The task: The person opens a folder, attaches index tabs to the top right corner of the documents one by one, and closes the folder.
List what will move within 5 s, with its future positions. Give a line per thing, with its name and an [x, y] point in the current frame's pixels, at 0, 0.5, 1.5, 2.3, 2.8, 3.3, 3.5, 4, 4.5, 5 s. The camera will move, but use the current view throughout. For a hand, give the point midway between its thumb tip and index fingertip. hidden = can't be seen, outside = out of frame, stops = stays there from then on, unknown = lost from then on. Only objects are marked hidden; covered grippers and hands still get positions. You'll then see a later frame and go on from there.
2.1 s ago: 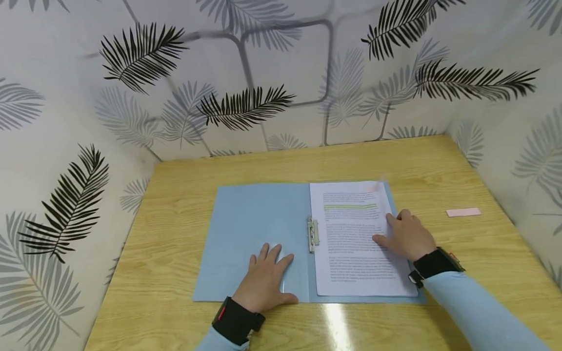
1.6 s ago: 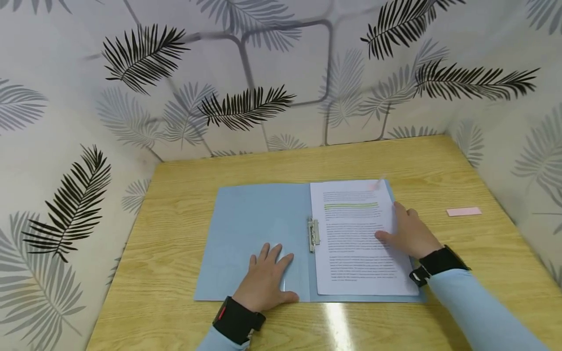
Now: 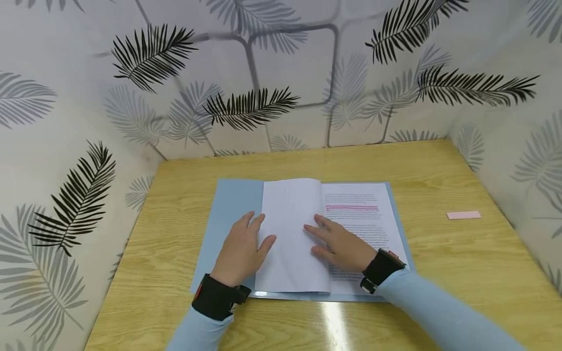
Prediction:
white page with yellow highlight: [292, 236] [296, 236] [305, 232] [359, 233] [355, 234] [362, 237] stops
left hand: [270, 221] [275, 215] [273, 214] [317, 228] [316, 200] [345, 240] [344, 243] [343, 243] [345, 248] [345, 250]
right hand: [308, 233] [316, 229] [321, 259] [395, 222] [383, 191] [369, 194] [368, 194] [366, 195] [366, 195] [370, 197]

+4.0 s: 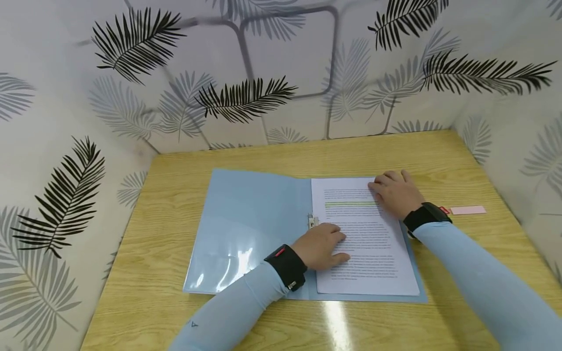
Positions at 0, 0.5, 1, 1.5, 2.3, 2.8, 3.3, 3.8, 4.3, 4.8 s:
left hand: [343, 241] [344, 246] [345, 248] [345, 248] [345, 248] [345, 248] [344, 245] [331, 254] [326, 268] [326, 268]
right hand: [366, 190] [367, 190] [371, 192] [373, 189] [368, 191] [374, 191] [390, 179] [391, 225] stops

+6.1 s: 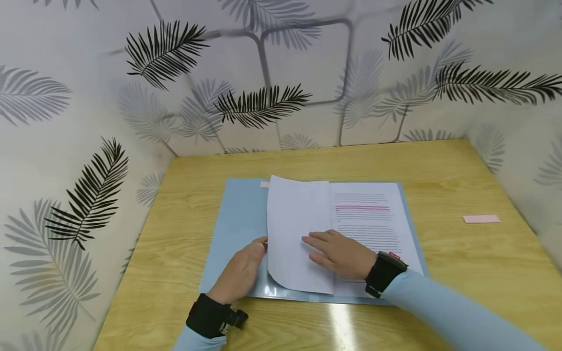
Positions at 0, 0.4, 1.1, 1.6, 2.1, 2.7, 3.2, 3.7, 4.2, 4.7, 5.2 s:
pad of pink index tabs: [481, 218] [481, 218] [481, 218] [481, 218] [484, 217] [467, 219] [462, 220] [427, 214] [343, 257] [329, 255] [328, 252]
left hand: [269, 236] [286, 229] [299, 239] [302, 237] unknown
right hand: [306, 241] [308, 250] [347, 232] [446, 209] [479, 214] [471, 213] [454, 218] [418, 212] [346, 246] [334, 242] [335, 238]

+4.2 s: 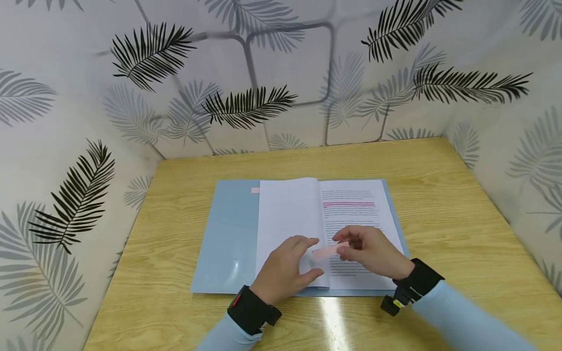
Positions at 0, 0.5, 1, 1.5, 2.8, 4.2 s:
pad of pink index tabs: [329, 251] [316, 249] [315, 246] [313, 238] [326, 232] [334, 231]
left hand: [319, 250] [314, 245] [315, 241] [309, 233] [310, 230] [309, 235]
right hand: [333, 240] [321, 237] [322, 233] [318, 226] [319, 228] [326, 225]

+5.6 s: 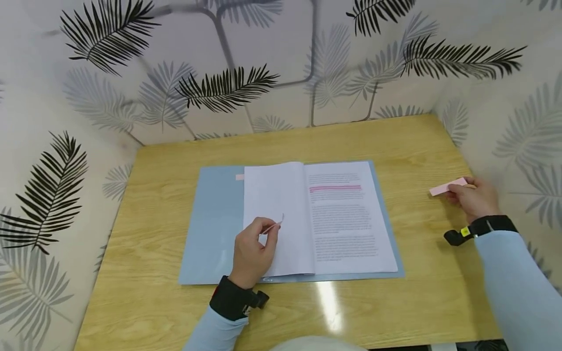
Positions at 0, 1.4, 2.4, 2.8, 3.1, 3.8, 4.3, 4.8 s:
single pink index tab: [275, 224] [284, 223] [307, 233] [307, 233] [312, 228] [316, 224] [339, 209] [361, 176]
left hand: [280, 222] [287, 222] [308, 222] [309, 222] [305, 220] [308, 218] [320, 216] [319, 221]

